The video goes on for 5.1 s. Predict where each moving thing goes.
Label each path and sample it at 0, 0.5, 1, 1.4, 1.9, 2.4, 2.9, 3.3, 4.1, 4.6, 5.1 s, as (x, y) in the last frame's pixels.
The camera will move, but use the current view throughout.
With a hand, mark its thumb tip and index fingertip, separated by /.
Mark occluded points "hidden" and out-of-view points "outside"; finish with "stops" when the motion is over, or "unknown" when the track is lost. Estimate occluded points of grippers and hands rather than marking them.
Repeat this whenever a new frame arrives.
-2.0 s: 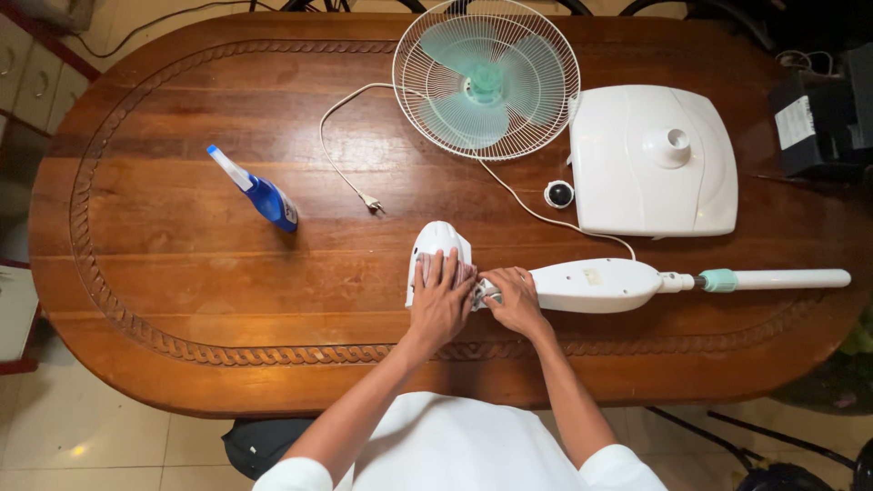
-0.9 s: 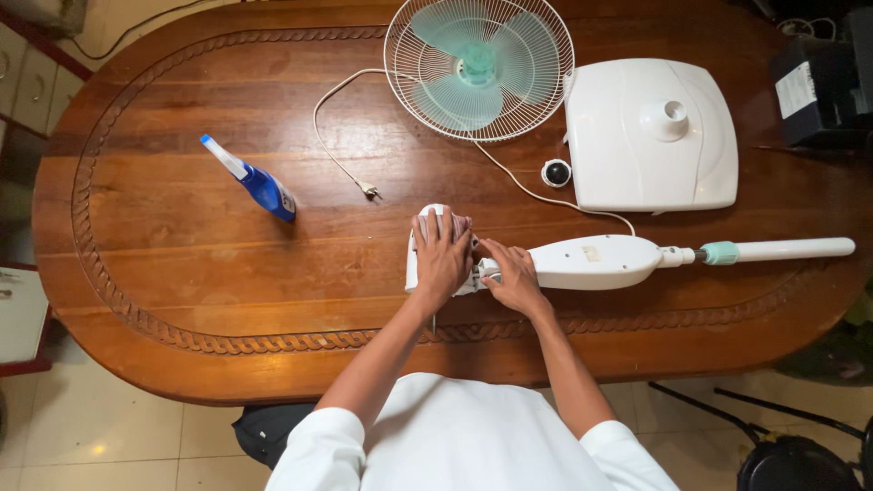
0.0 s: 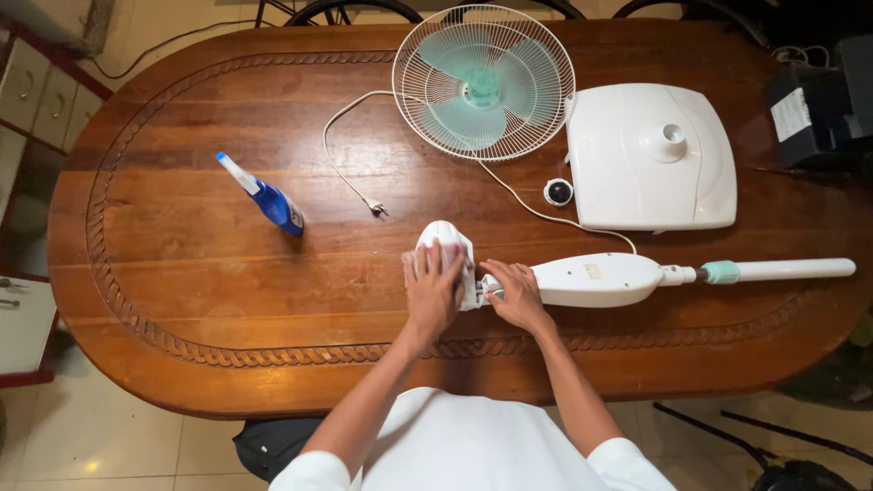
red and white striped cloth: (435, 262) (428, 235) (431, 284) (439, 241) (451, 259) (449, 284) (452, 265) (444, 241) (438, 241) (437, 238) (449, 279)
left hand: (462, 285)/(462, 252) (441, 252)/(437, 226) (441, 309)/(452, 283) (463, 258)/(461, 232) (470, 273)/(473, 247) (477, 299)/(470, 276) (475, 278)/(473, 249) (464, 259)/(461, 229) (460, 263)/(456, 236) (453, 257)/(448, 232) (452, 295)/(458, 272)

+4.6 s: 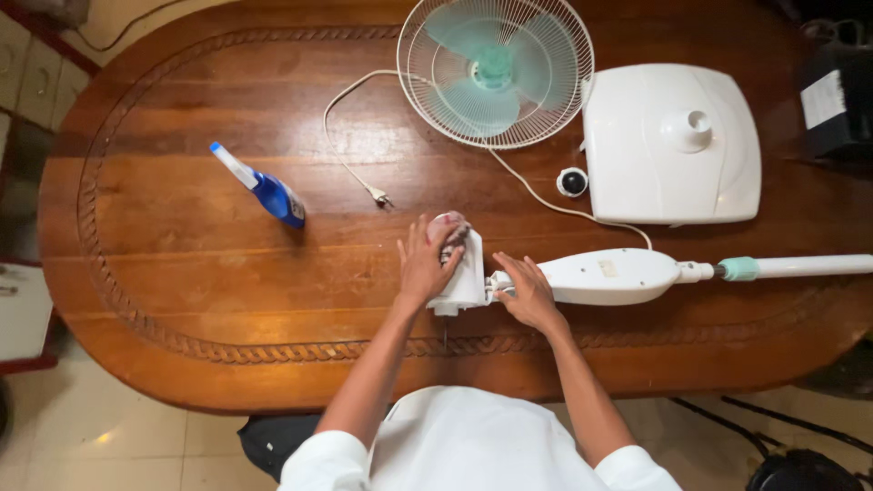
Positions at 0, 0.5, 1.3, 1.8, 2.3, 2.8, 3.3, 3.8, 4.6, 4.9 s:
red and white striped cloth: (446, 233) (459, 276) (442, 248) (440, 250) (461, 277) (462, 286) (462, 292) (447, 286) (415, 264) (449, 281)
left hand: (463, 253)/(457, 227) (462, 292)/(469, 269) (455, 270)/(449, 243) (453, 276)/(447, 243) (461, 297)/(469, 266) (470, 312)/(479, 289) (479, 321)/(486, 295) (459, 313)/(475, 287) (420, 285)/(418, 263) (456, 304)/(461, 273)

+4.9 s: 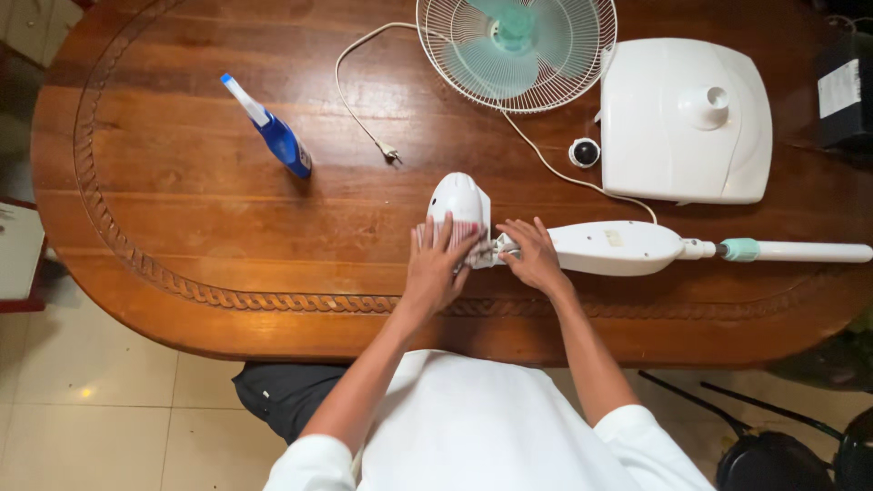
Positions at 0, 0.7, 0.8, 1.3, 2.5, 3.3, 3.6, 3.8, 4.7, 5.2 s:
red and white striped cloth: (460, 239) (465, 239) (460, 237) (467, 204) (478, 236) (479, 214) (481, 211) (477, 238) (478, 251) (481, 200)
left hand: (465, 263)/(473, 231) (473, 266)/(485, 243) (472, 266)/(483, 238) (482, 231)/(496, 212) (493, 257)/(501, 227) (487, 237)/(500, 209) (498, 228)/(502, 201) (491, 255)/(502, 229) (496, 266)/(500, 240) (496, 217)/(495, 192)
right hand: (500, 255)/(500, 225) (501, 256)/(500, 226) (501, 256)/(501, 225) (504, 255)/(504, 226) (512, 257)/(526, 203) (510, 261)/(520, 209) (511, 260)/(522, 209) (510, 260)/(519, 210) (509, 260)/(514, 212) (510, 263)/(530, 210)

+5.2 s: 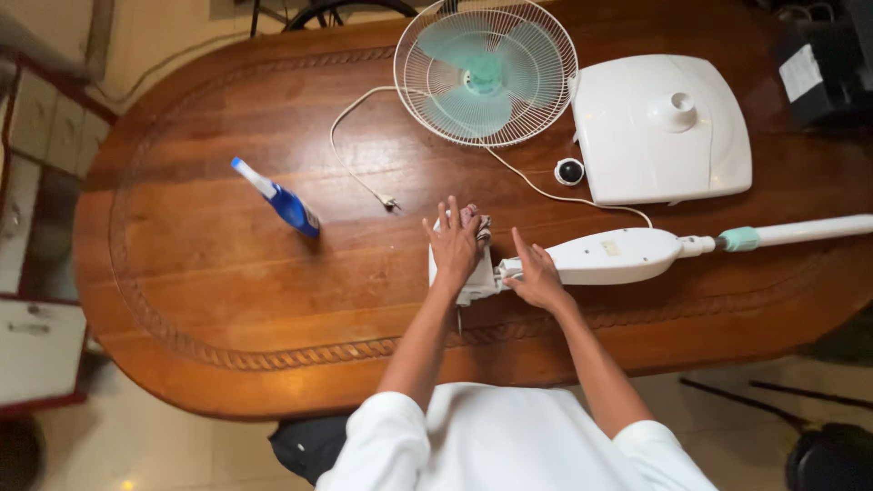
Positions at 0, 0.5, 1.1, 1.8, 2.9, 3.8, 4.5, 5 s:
red and white striped cloth: (465, 226) (469, 261) (470, 221) (455, 209) (469, 258) (472, 268) (465, 241) (463, 222)
left hand: (482, 241)/(477, 218) (484, 277)/(489, 256) (486, 230)/(478, 208) (474, 223)/(459, 195) (487, 273)/(485, 244) (481, 288)/(489, 261) (478, 258)/(476, 231) (480, 238)/(469, 209)

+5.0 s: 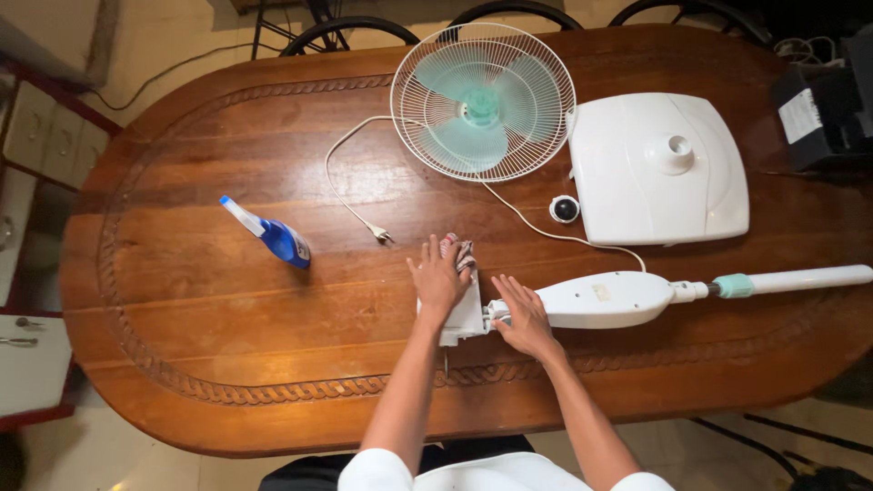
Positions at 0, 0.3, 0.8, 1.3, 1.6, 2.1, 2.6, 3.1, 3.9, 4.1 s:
red and white striped cloth: (452, 256) (451, 276) (439, 265) (451, 285) (440, 264) (440, 313) (432, 260) (441, 296) (441, 300) (446, 284)
left hand: (469, 273)/(458, 243) (468, 297)/(465, 264) (457, 280)/(441, 248) (465, 312)/(468, 276) (456, 291)/(444, 255) (448, 343)/(447, 302) (450, 262)/(434, 240) (454, 315)/(450, 278) (455, 314)/(454, 284) (463, 288)/(455, 258)

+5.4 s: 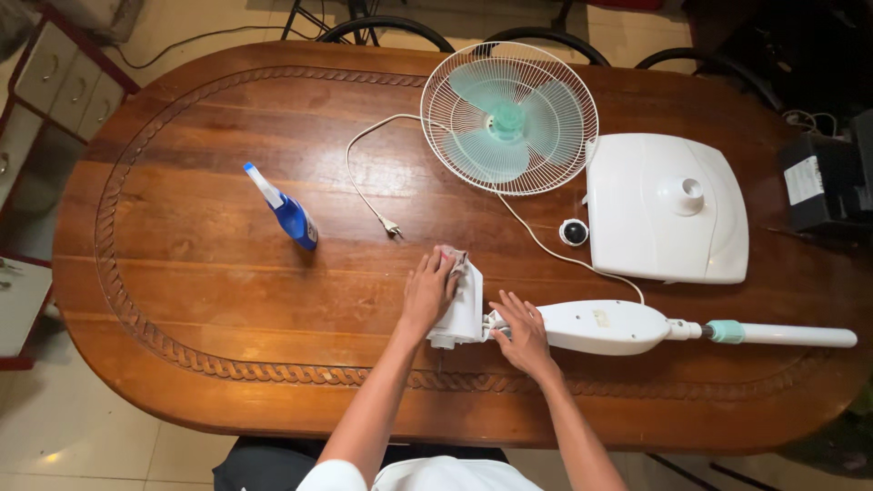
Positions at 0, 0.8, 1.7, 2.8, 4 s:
red and white striped cloth: (445, 265) (448, 266) (448, 261) (463, 313) (475, 286)
left hand: (456, 278)/(452, 256) (465, 279)/(454, 248) (465, 271)/(455, 245) (472, 332)/(481, 310) (488, 296)/(488, 272)
right hand: (493, 333)/(492, 303) (493, 328)/(495, 305) (492, 330)/(493, 308) (495, 328)/(495, 301) (500, 327)/(507, 292)

